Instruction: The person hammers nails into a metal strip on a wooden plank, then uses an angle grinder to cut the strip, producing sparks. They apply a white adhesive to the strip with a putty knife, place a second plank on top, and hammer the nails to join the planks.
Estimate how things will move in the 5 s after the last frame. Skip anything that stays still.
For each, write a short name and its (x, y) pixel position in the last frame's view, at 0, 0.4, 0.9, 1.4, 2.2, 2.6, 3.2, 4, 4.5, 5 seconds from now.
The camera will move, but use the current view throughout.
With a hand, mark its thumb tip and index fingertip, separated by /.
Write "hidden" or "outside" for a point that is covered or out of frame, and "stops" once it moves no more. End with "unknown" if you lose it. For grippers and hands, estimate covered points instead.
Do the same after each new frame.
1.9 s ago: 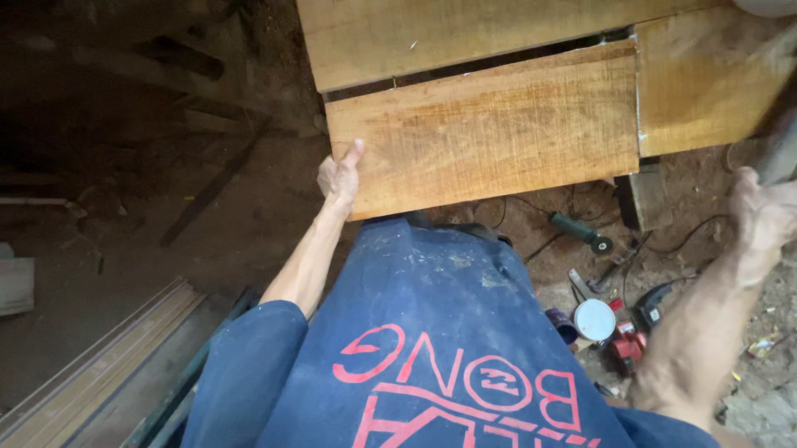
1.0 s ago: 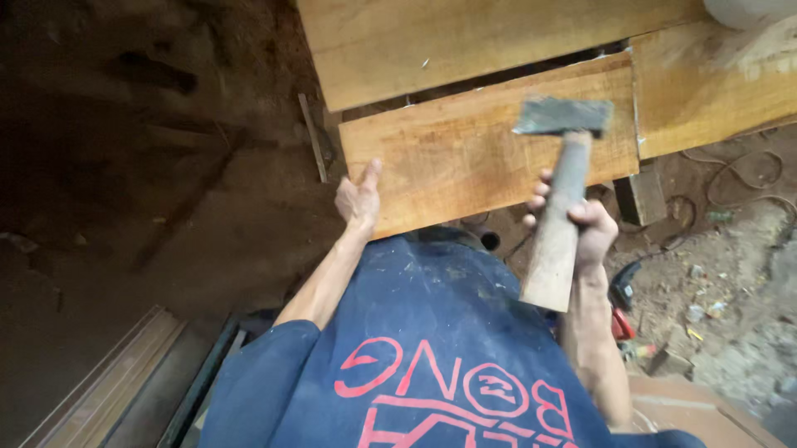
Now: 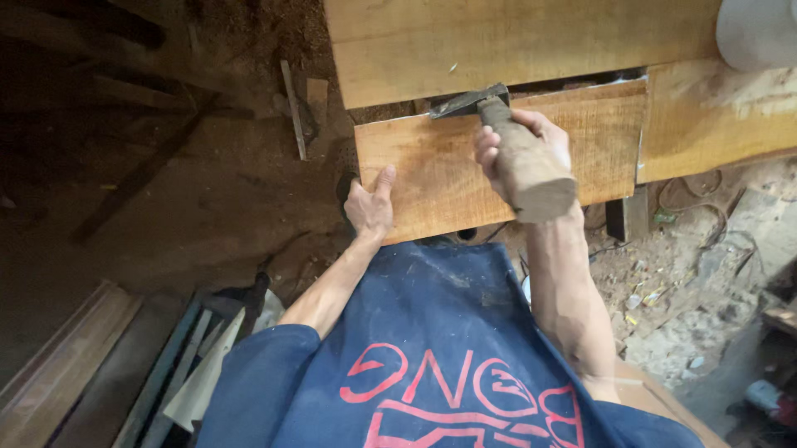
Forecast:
wooden-handled hammer: (513, 142) (572, 222) (532, 279) (468, 265) (481, 273) (484, 274) (523, 267) (550, 251) (554, 267) (542, 254)
short orange-brown wooden plank: (479, 167) (500, 169) (505, 154) (515, 157) (517, 158) (509, 158) (493, 150) (507, 155) (537, 171) (533, 170)
left hand: (391, 168)/(373, 182) (393, 171)/(370, 184) (390, 157)/(363, 169) (404, 150)/(376, 159) (406, 153)/(376, 162) (400, 150)/(375, 167) (386, 150)/(379, 164) (407, 154)/(368, 129) (563, 137)/(573, 83) (556, 135)/(566, 83)
right hand: (515, 113)/(490, 126) (595, 226)/(554, 202) (559, 262)/(528, 263) (485, 242)/(471, 241) (500, 247)/(489, 246) (503, 250)/(493, 247) (546, 248)/(536, 248) (569, 233)/(559, 233) (572, 247)/(562, 248) (566, 239)/(551, 239)

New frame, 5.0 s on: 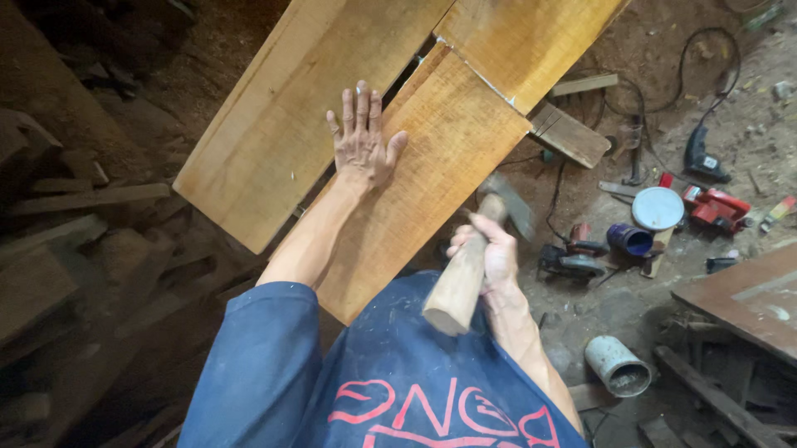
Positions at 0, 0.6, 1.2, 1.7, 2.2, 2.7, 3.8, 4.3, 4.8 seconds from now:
wooden-handled hammer: (474, 249) (484, 249) (467, 248) (468, 256) (468, 264) (468, 262) (469, 321) (425, 318) (464, 334)
short orange-brown wooden plank: (417, 177) (415, 173) (412, 176) (414, 179) (418, 177) (410, 183) (417, 204) (414, 200) (416, 193)
left hand: (404, 135)/(371, 92) (403, 133)/(371, 90) (401, 134)/(371, 91) (397, 140)/(368, 98) (380, 173)/(368, 120) (377, 168)/(369, 120) (376, 185)/(388, 147) (372, 184)/(388, 155) (364, 188)/(380, 155)
right hand: (487, 218)/(475, 226) (486, 224)/(478, 226) (469, 228)/(462, 238) (466, 229)/(458, 237) (468, 239)/(462, 245) (464, 233)/(460, 240) (470, 306)/(469, 298) (419, 303)/(421, 294) (437, 311)/(439, 301)

